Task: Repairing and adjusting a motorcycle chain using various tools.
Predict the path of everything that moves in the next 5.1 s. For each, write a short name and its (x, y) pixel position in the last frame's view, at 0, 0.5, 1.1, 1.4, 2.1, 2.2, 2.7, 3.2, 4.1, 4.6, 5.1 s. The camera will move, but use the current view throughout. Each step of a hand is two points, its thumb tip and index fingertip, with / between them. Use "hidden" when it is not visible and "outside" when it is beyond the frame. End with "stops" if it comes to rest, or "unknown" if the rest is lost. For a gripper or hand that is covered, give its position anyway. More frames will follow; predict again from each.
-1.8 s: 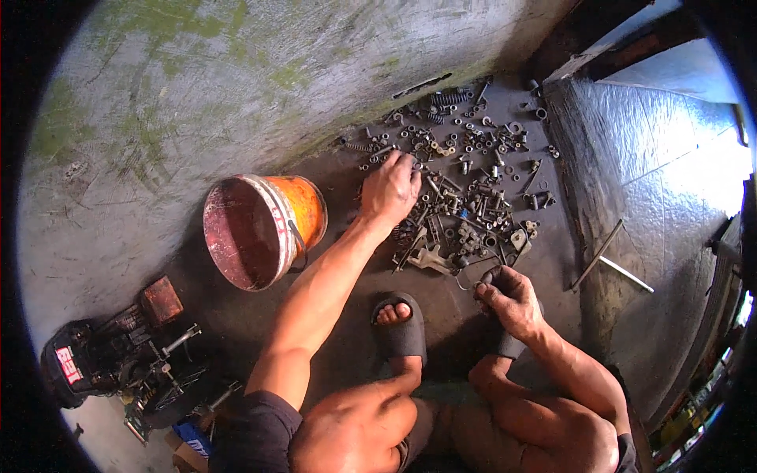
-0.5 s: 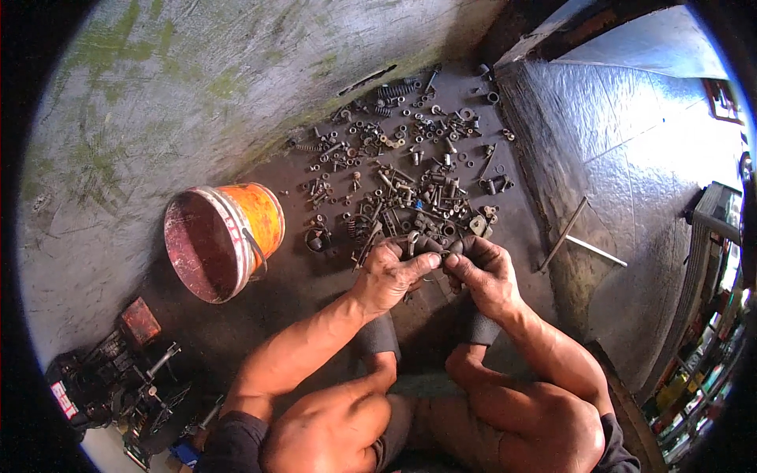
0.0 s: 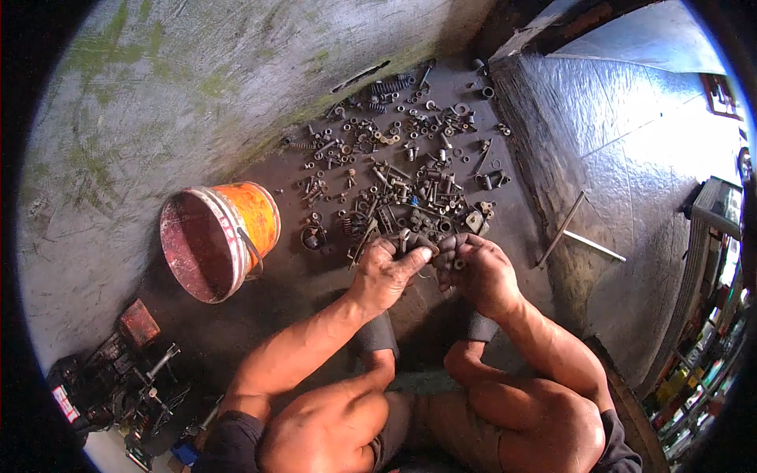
bunch of metal bolts and fasteners: (405, 240) (390, 232) (347, 242) (337, 246) (341, 236) (340, 235) (341, 230) (337, 228) (351, 240) (347, 239) (341, 236)
small flanged metal nut: hidden hidden hidden (429, 124) (437, 197) (434, 199) (438, 219) (446, 220) (390, 249) (415, 251) (417, 252)
left hand: (431, 253)/(433, 249) (409, 244)/(413, 242) (370, 249)/(370, 248) (360, 249)/(362, 251) (365, 241)/(364, 240) (363, 241)/(361, 241) (364, 238)/(365, 236) (359, 237)/(360, 236) (375, 240)/(378, 242) (373, 249)/(372, 247) (363, 244)/(363, 241)
right hand: (458, 248)/(445, 249) (455, 265)/(436, 241) (441, 139)/(441, 123) (438, 137)/(430, 125) (454, 192)/(424, 184) (450, 193)/(421, 186) (447, 213)/(423, 207) (447, 219)/(411, 211) (397, 250)/(393, 243) (430, 252)/(398, 236) (424, 255)/(398, 236)

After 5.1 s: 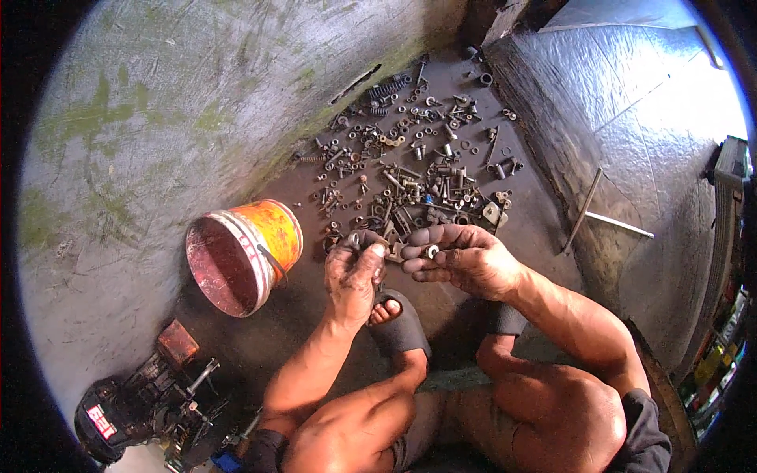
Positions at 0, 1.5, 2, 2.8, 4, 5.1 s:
T-handle socket wrench: (604, 219) (604, 219) (604, 219) (604, 219) (634, 236) hidden
bunch of metal bolts and fasteners: (356, 242) (364, 276) (365, 276) (357, 269) (347, 257) hidden
small flanged metal nut: (432, 251) (413, 271) (413, 275) (423, 278) hidden hidden
left hand: (377, 248)/(378, 245) (388, 278)/(387, 275) (392, 278)/(393, 277) (378, 272)/(378, 275) (327, 229)/(331, 236) unknown
right hand: (438, 254)/(412, 237) (417, 278)/(413, 274) (417, 281)/(413, 276) (424, 284)/(429, 276) (606, 228)/(597, 235) unknown

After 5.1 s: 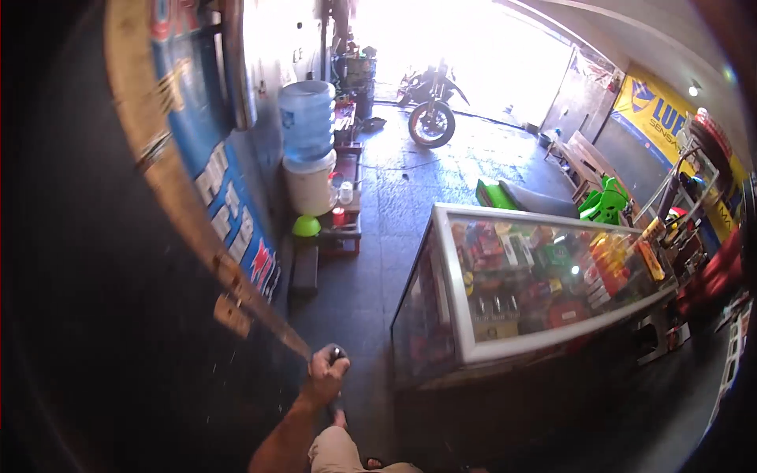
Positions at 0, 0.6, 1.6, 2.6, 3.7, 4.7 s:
T-handle socket wrench: hidden hidden hidden hidden (475, 103) (425, 122)
bunch of metal bolts and fasteners: (336, 354) hidden (481, 124) (475, 102) (454, 93) (428, 120)
left hand: (345, 359)/(344, 364) (494, 141)/(493, 143) (478, 123)/(479, 126) (477, 102)/(475, 103) (455, 93)/(455, 94) (429, 120)/(427, 121)
right hand: (487, 444)/(488, 444) (395, 442)/(393, 449) (446, 235)/(449, 244) (517, 153)/(519, 155) (476, 101)/(477, 102) (429, 116)/(429, 117)

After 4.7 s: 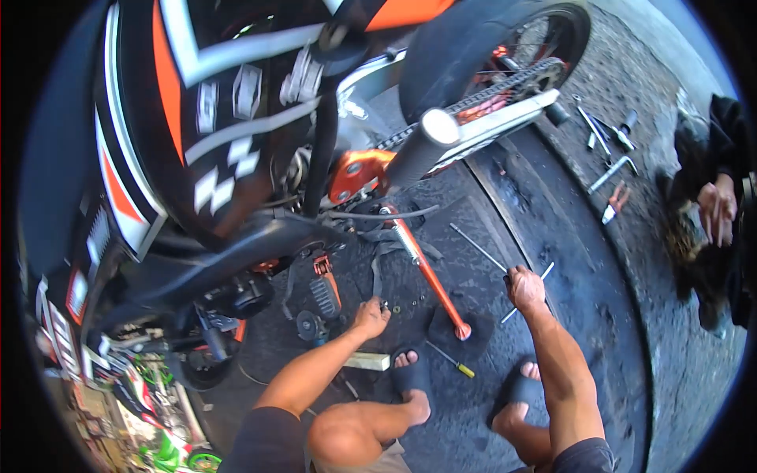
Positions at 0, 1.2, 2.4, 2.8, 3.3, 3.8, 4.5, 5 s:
T-handle socket wrench: (504, 270) (498, 255) stops
bunch of metal bolts and fasteners: (383, 306) (393, 294) (333, 249) hidden hidden hidden hidden hidden
left hand: (387, 308)/(379, 303) (400, 290)/(402, 291) (318, 241)/(322, 231) (305, 229)/(314, 225) (301, 225)/(306, 217) (305, 219)/(311, 211) (293, 216)/(305, 208) (304, 217)/(311, 207)
right hand: (508, 280)/(512, 280) (409, 288)/(409, 290) (452, 192)/(452, 192) (427, 201)/(423, 199) (365, 191)/(357, 181) (358, 189)/(347, 179) (354, 181)/(344, 171) (349, 184)/(339, 176)

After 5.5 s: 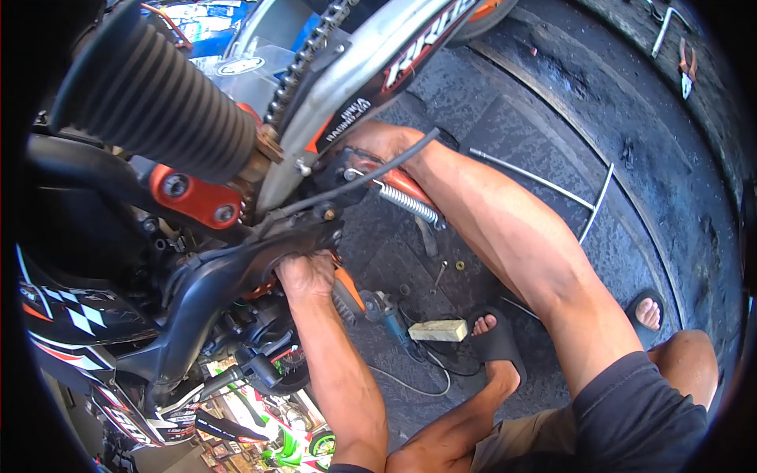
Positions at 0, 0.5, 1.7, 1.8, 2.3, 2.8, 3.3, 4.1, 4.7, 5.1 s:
left hand: (285, 217)/(291, 204) (280, 223)/(282, 204) (296, 210)/(296, 197) (297, 207)/(294, 191) (301, 228)/(290, 212) (424, 256)/(374, 241) (444, 240)/(453, 236) (324, 262)/(347, 254) (324, 268)/(347, 255) (314, 282)/(347, 273)
right hand: (325, 155)/(314, 155) (326, 159)/(319, 155) (370, 142)/(372, 145) (379, 127)/(378, 129) (447, 81)/(433, 84) (480, 60)/(473, 64) (552, 121)/(557, 126) (538, 183)/(542, 178) (675, 85)/(676, 79) (691, 92)/(684, 74)

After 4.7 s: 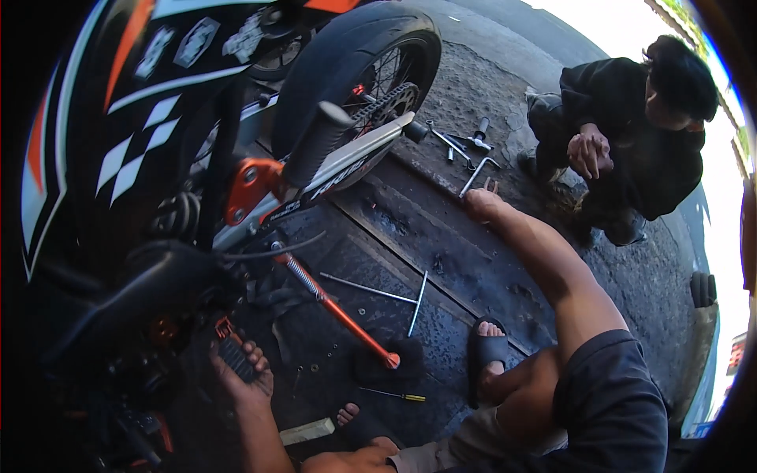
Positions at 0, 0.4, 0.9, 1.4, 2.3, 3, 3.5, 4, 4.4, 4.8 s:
orange-handled pliers: (490, 188) (490, 188) (486, 195) (478, 146) (435, 119) (435, 110) (438, 105) (446, 117) (445, 134) (461, 167)
left hand: (212, 341)/(236, 330) (199, 356)/(226, 356) (391, 297)/(356, 294) (410, 84)/(398, 77) (405, 89)/(396, 92) (410, 90)/(401, 92) (404, 89)/(392, 94) (408, 95)/(398, 88) (409, 95)/(411, 85) (413, 93)/(405, 90)
right hand: (473, 209)/(475, 205) (491, 212)/(487, 202) (486, 212)/(488, 210) (470, 172)/(458, 156) (435, 141)/(430, 121) (440, 132)/(430, 115) (449, 125)/(439, 114) (449, 138)/(443, 123) (448, 162)/(443, 149) (462, 192)/(456, 177)

